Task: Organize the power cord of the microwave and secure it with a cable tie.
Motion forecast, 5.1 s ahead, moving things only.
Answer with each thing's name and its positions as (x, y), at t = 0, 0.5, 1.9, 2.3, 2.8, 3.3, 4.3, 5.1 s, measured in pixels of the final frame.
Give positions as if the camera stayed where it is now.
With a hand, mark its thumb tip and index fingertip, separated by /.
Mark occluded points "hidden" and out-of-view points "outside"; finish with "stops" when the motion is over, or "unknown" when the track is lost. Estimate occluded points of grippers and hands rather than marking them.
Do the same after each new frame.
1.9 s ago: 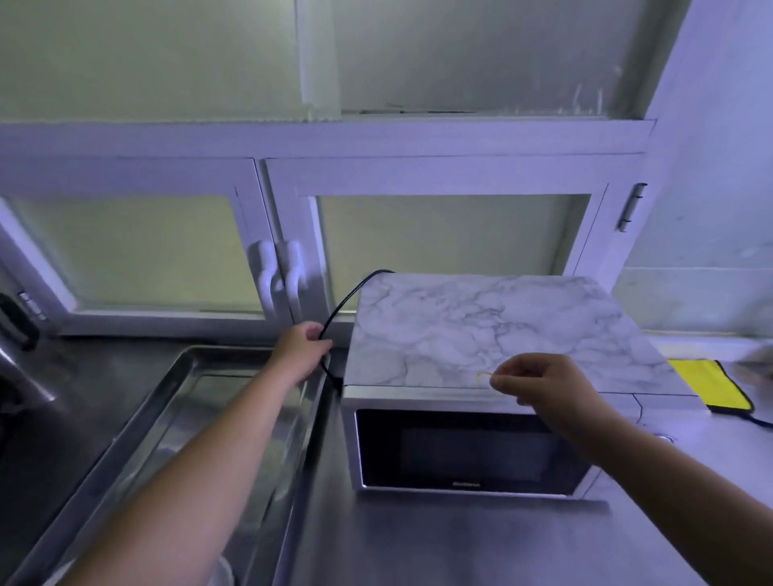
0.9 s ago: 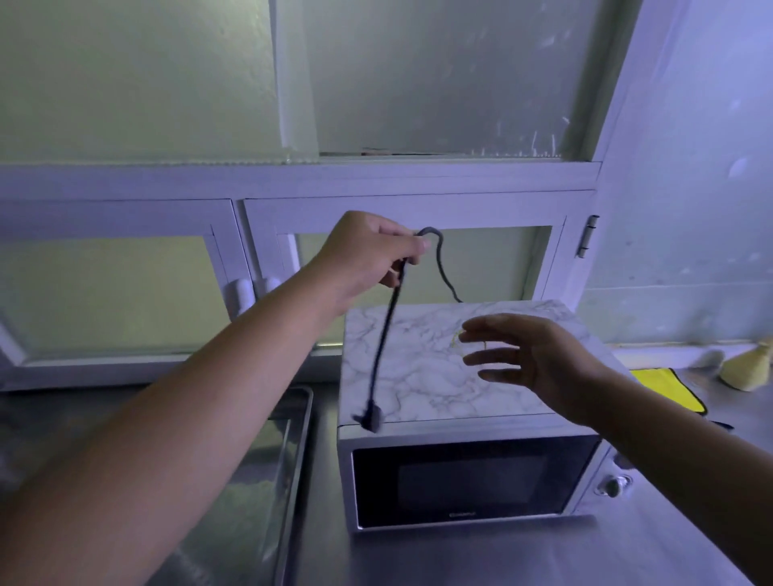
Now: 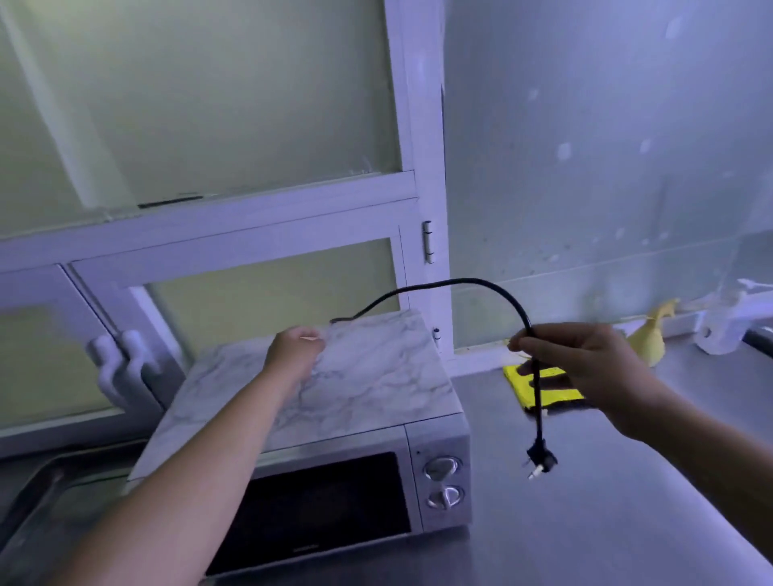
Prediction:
black microwave power cord: (471, 282) (481, 284) (553, 346) (601, 402) (620, 459) (592, 471) (570, 474) (582, 397)
left hand: (321, 344)/(322, 338) (340, 329)/(328, 308) (479, 340)/(483, 338) (552, 484)/(553, 495) (544, 516)/(546, 508) (550, 507)/(538, 481) (565, 481)/(572, 473) (561, 410)/(553, 398)
right hand: (520, 343)/(512, 346) (552, 327)/(545, 329) (599, 409)/(598, 438) (618, 451)/(624, 481) (630, 488)/(634, 523) (600, 508)/(599, 551) (612, 477)/(608, 509) (569, 389)/(578, 396)

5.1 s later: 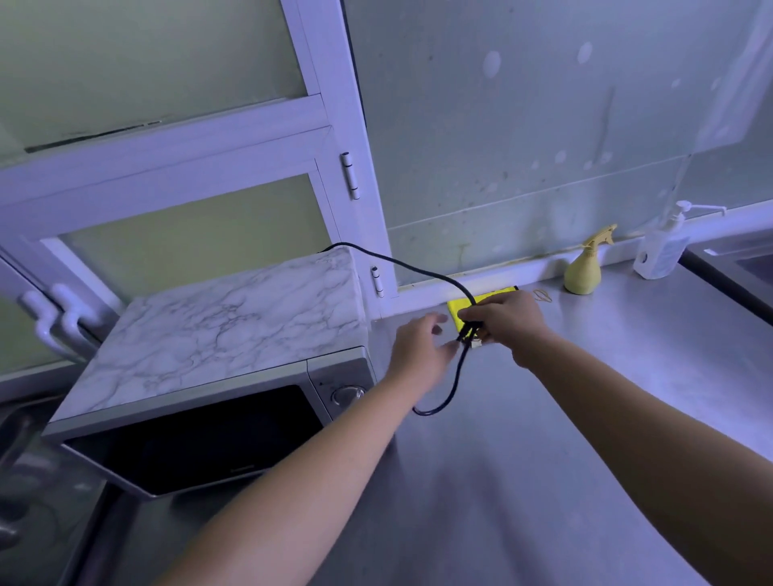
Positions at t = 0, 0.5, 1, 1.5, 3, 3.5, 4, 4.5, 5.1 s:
black microwave power cord: (469, 326) (460, 311) (434, 316) (426, 325) (430, 303) (422, 302) (415, 299) (430, 300) (433, 307)
yellow rubber band: hidden hidden hidden (492, 357) hidden hidden hidden (437, 322) (428, 330)
left hand: (453, 339)/(450, 328) (458, 292)/(474, 326) (468, 316)/(461, 321) (455, 333)/(443, 331) (420, 326)/(418, 319) (433, 317)/(431, 322) (419, 313)/(419, 313) (436, 351)/(435, 351) (425, 355)/(421, 362)
right hand: (461, 320)/(472, 326) (460, 326)/(467, 323) (455, 348)/(464, 326) (511, 354)/(506, 342) (414, 311)/(418, 321) (407, 312)/(414, 317) (401, 307)/(398, 311) (418, 303)/(417, 307) (424, 316)/(436, 328)

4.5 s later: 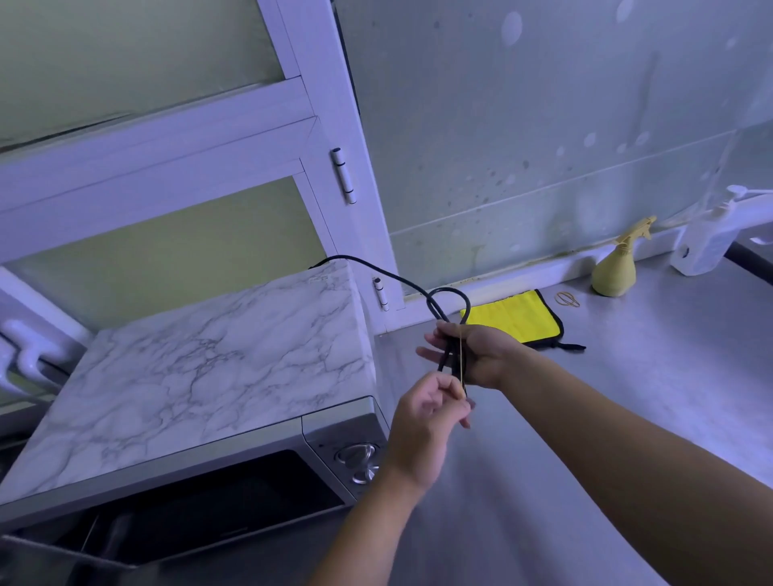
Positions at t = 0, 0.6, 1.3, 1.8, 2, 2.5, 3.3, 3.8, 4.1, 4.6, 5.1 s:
black microwave power cord: (449, 326) (454, 337) (459, 328) (467, 340) (464, 343) (460, 345) (460, 342) (451, 356) (444, 361) (435, 365) (442, 368)
yellow rubber band: (463, 360) (451, 370) (461, 331) (478, 367) (473, 366) (468, 355) (472, 350) (458, 361) (451, 366) (442, 371) (449, 372)
left hand: (466, 405)/(465, 405) (451, 408)/(446, 418) (448, 362)/(423, 354) (494, 349)/(491, 352) (491, 353)/(485, 356) (483, 349)/(483, 355) (484, 345)/(489, 353) (469, 355)/(486, 370) (464, 375)/(470, 385) (454, 384)/(468, 382) (455, 382)/(465, 393)
right hand: (434, 329)/(434, 336) (443, 347)/(459, 363) (458, 347)/(459, 349) (471, 370)/(477, 334) (472, 376)/(493, 352) (480, 384)/(476, 377) (512, 402)/(523, 416) (516, 408)/(534, 438) (512, 362)/(525, 377) (472, 364)/(483, 375) (464, 329)/(464, 329)

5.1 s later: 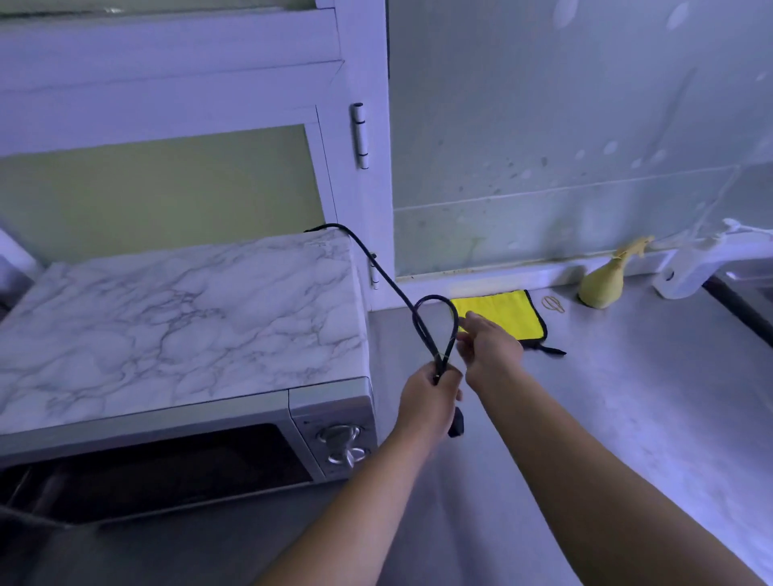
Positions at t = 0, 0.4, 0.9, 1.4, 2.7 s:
black microwave power cord: (438, 356) (433, 362) (444, 361) (451, 361) (456, 346)
yellow rubber band: (443, 361) (438, 368) (459, 378) (458, 379) (466, 353)
left hand: (450, 373)/(459, 384) (450, 390)/(455, 384) (461, 389)/(439, 399) (459, 412)/(449, 395) (455, 356)/(465, 361)
right hand: (463, 320)/(463, 319) (465, 390)/(461, 384) (452, 400)/(426, 406) (440, 397)/(430, 401) (474, 385)/(476, 388)

